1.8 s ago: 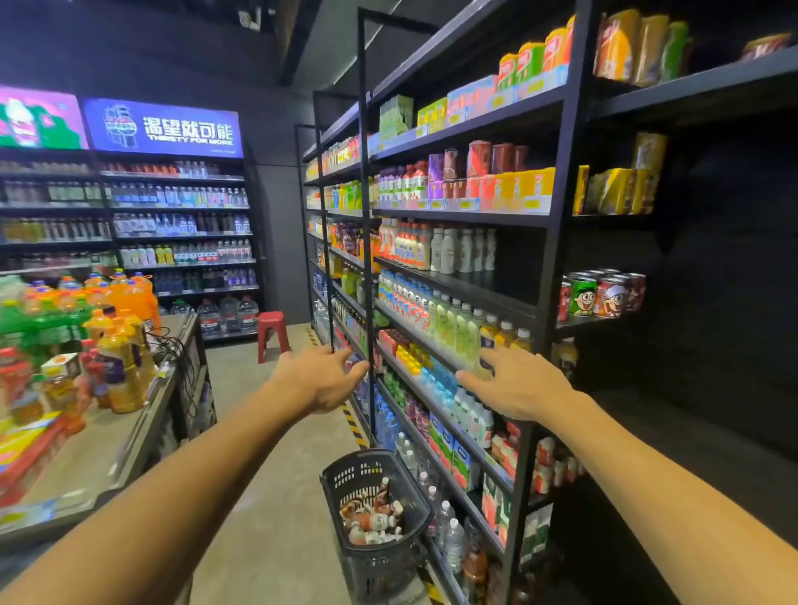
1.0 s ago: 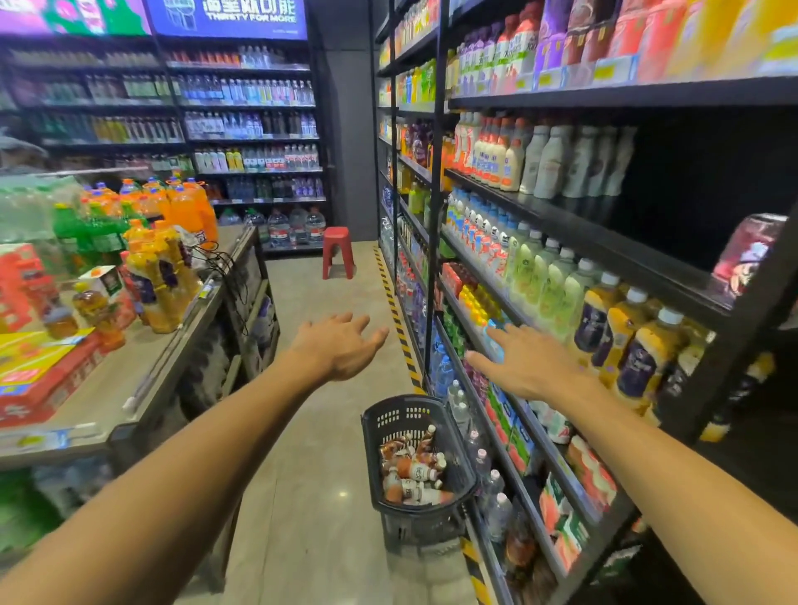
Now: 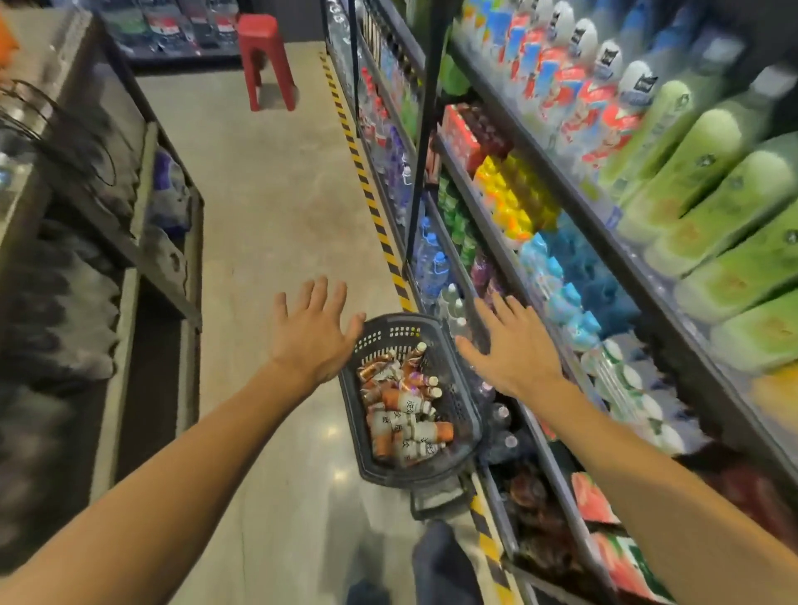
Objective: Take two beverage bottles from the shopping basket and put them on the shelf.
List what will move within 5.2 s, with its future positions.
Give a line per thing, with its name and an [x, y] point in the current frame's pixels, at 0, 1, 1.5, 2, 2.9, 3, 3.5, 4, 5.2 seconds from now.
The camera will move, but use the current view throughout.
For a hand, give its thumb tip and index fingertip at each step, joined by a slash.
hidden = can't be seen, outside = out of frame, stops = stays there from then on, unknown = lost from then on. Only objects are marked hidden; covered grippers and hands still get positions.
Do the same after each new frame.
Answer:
white and orange coffee bottle: [380, 433] [382, 421] [383, 415] [385, 387] [390, 149] [392, 102] outside hidden hidden
white and orange coffee bottle: [405, 400] [405, 400] [405, 400] [414, 385] [465, 169] [474, 139] outside hidden hidden
left hand: [359, 312]/[339, 280] [399, 405]/[380, 389] [392, 418]/[374, 402] [398, 393]/[387, 379] [408, 151]/[398, 127] [416, 106]/[407, 81] outside unknown
right hand: [457, 332]/[478, 292] [414, 408]/[419, 381] [417, 412]/[417, 391] [424, 387]/[424, 375] [479, 136]/[495, 106] [489, 99]/[507, 67] outside unknown

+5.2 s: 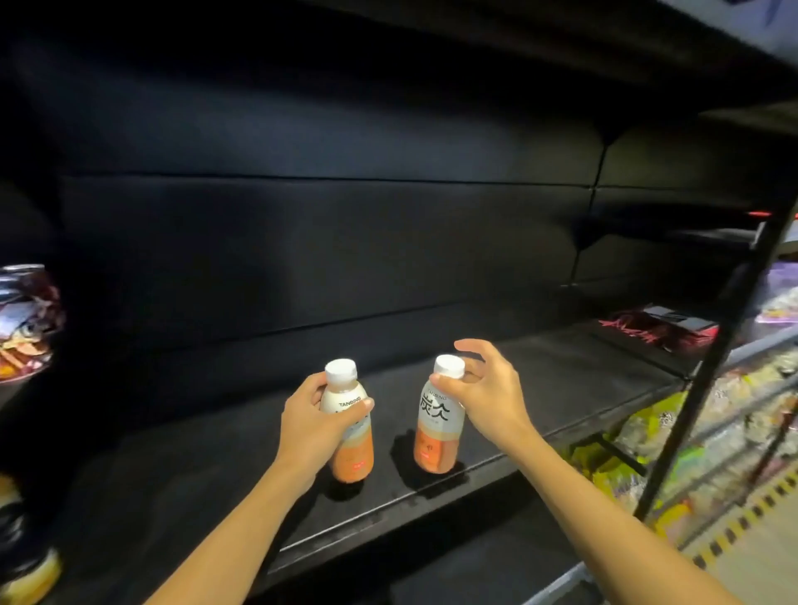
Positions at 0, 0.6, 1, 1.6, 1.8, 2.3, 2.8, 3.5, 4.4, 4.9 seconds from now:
white and orange coffee bottle: [348, 423] [361, 405] [355, 402] [346, 368] [344, 363] stops
white and orange coffee bottle: [440, 415] [415, 391] [412, 391] [398, 356] [395, 352] stops
left hand: [369, 407]/[345, 379] [383, 407]/[357, 371] [378, 434]/[350, 395] [364, 394]/[338, 375] [365, 390]/[337, 372] [368, 371]/[333, 366] [375, 391]/[337, 377] outside unknown
right hand: [435, 378]/[455, 345] [408, 371]/[421, 349] [412, 418]/[420, 393] [397, 378]/[405, 359] [395, 375]/[402, 357] [409, 362]/[415, 350] [417, 379]/[420, 364] outside unknown

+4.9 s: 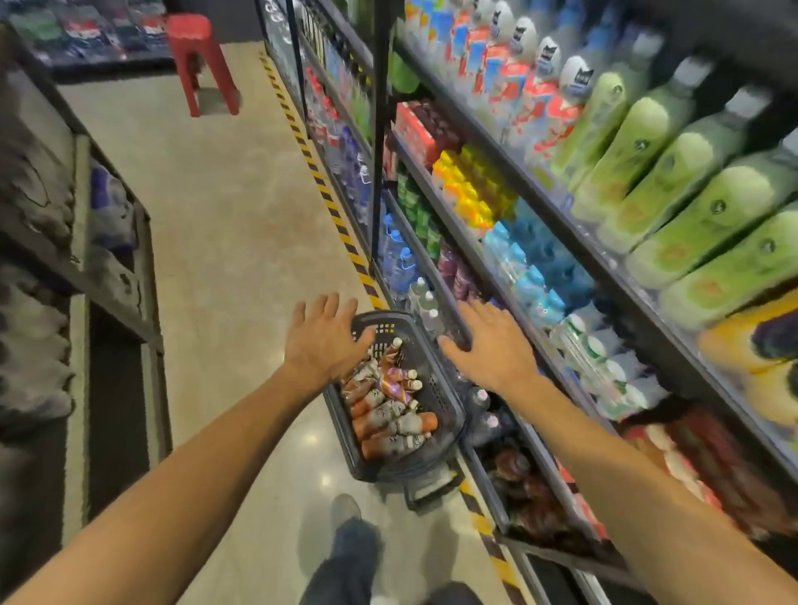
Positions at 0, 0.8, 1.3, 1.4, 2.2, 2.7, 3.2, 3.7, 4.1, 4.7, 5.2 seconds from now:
white and orange coffee bottle: [379, 418] [379, 418] [379, 418] [380, 418] [368, 326] [369, 115] outside hidden hidden hidden hidden
white and orange coffee bottle: [415, 424] [415, 424] [415, 424] [406, 427] [412, 324] [451, 147] outside hidden hidden hidden hidden
left hand: [372, 323]/[351, 300] [382, 393]/[370, 376] [383, 427]/[372, 406] [381, 429]/[372, 409] [380, 337]/[360, 324] [390, 152]/[358, 121] [628, 5]/outside unknown
right hand: [440, 334]/[461, 297] [407, 403]/[414, 382] [416, 437]/[407, 412] [416, 435]/[406, 412] [402, 336]/[416, 324] [427, 166]/[452, 155] outside unknown

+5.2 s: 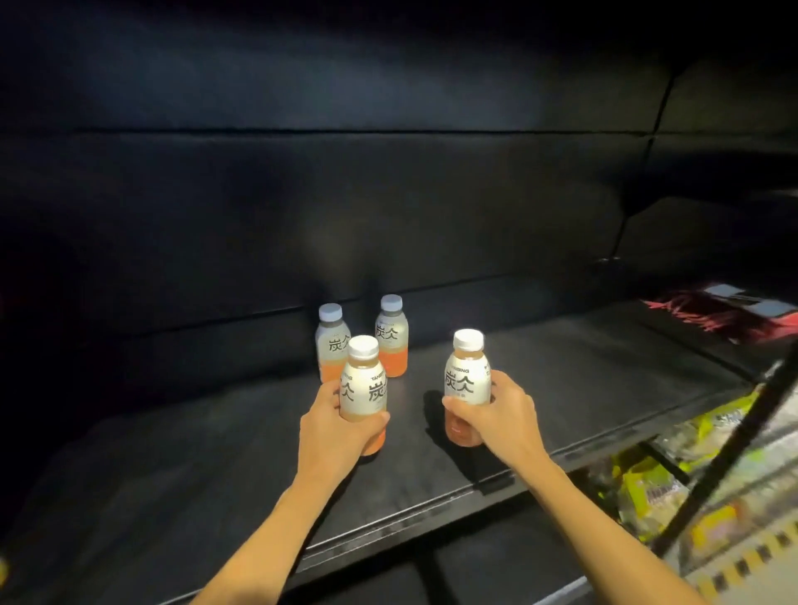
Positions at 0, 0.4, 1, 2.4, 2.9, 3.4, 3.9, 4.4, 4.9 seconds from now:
white and orange coffee bottle: [364, 397] [379, 385] [371, 357] stops
white and orange coffee bottle: [466, 388] [455, 367] [434, 344] stops
left hand: [387, 419]/[353, 381] [405, 400]/[372, 372] [399, 375]/[363, 356] outside unknown
right hand: [447, 400]/[472, 378] [444, 381]/[459, 357] [424, 362]/[438, 341] outside unknown

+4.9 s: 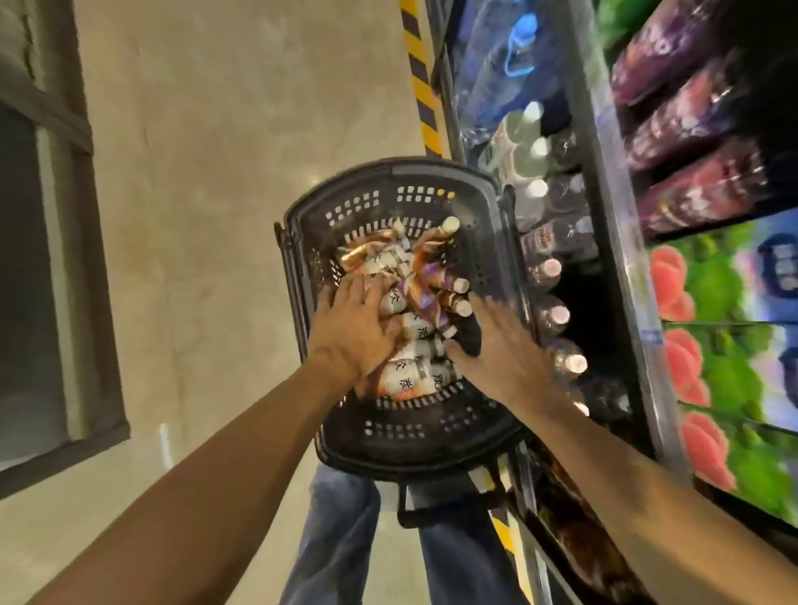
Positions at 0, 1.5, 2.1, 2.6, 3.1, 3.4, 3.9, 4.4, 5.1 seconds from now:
slim purple and brown coffee bottle: [425, 301] [446, 266] hidden hidden hidden hidden hidden hidden hidden
left hand: [398, 311]/[377, 267] [396, 270]/[364, 231] unknown
right hand: [446, 338]/[475, 291] [458, 273]/[475, 252] unknown

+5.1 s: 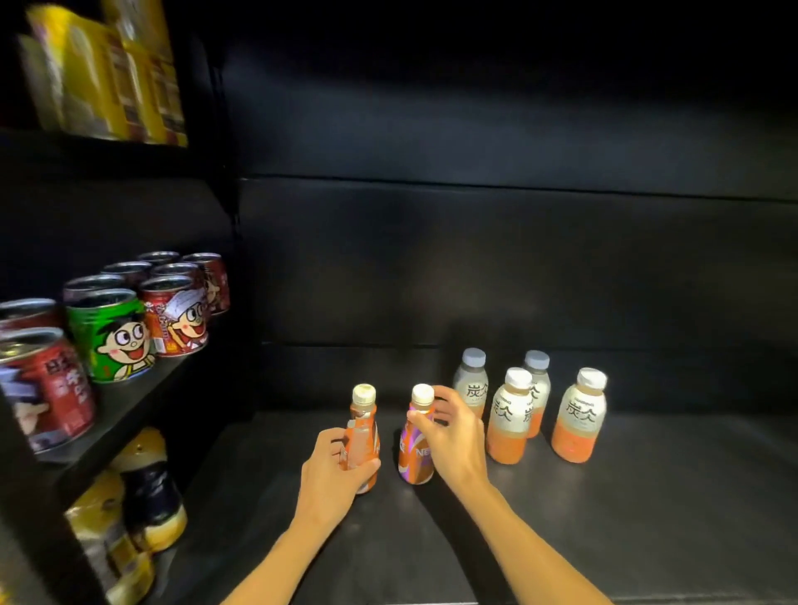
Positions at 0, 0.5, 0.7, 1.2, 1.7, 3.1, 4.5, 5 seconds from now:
slim brown coffee bottle: [362, 439] [368, 414] [368, 412] [378, 426] [378, 426] hidden hidden hidden
slim purple and brown coffee bottle: [418, 438] [414, 416] [414, 415] [425, 425] [425, 425] hidden hidden hidden
left hand: [378, 466]/[352, 437] [386, 442]/[360, 412] [388, 443]/[352, 410] [367, 453]/[323, 424] outside/[153, 581] unknown
right hand: [412, 413]/[425, 390] [406, 400]/[421, 375] [408, 399]/[433, 371] [442, 443]/[457, 416] [359, 567]/[372, 490] unknown

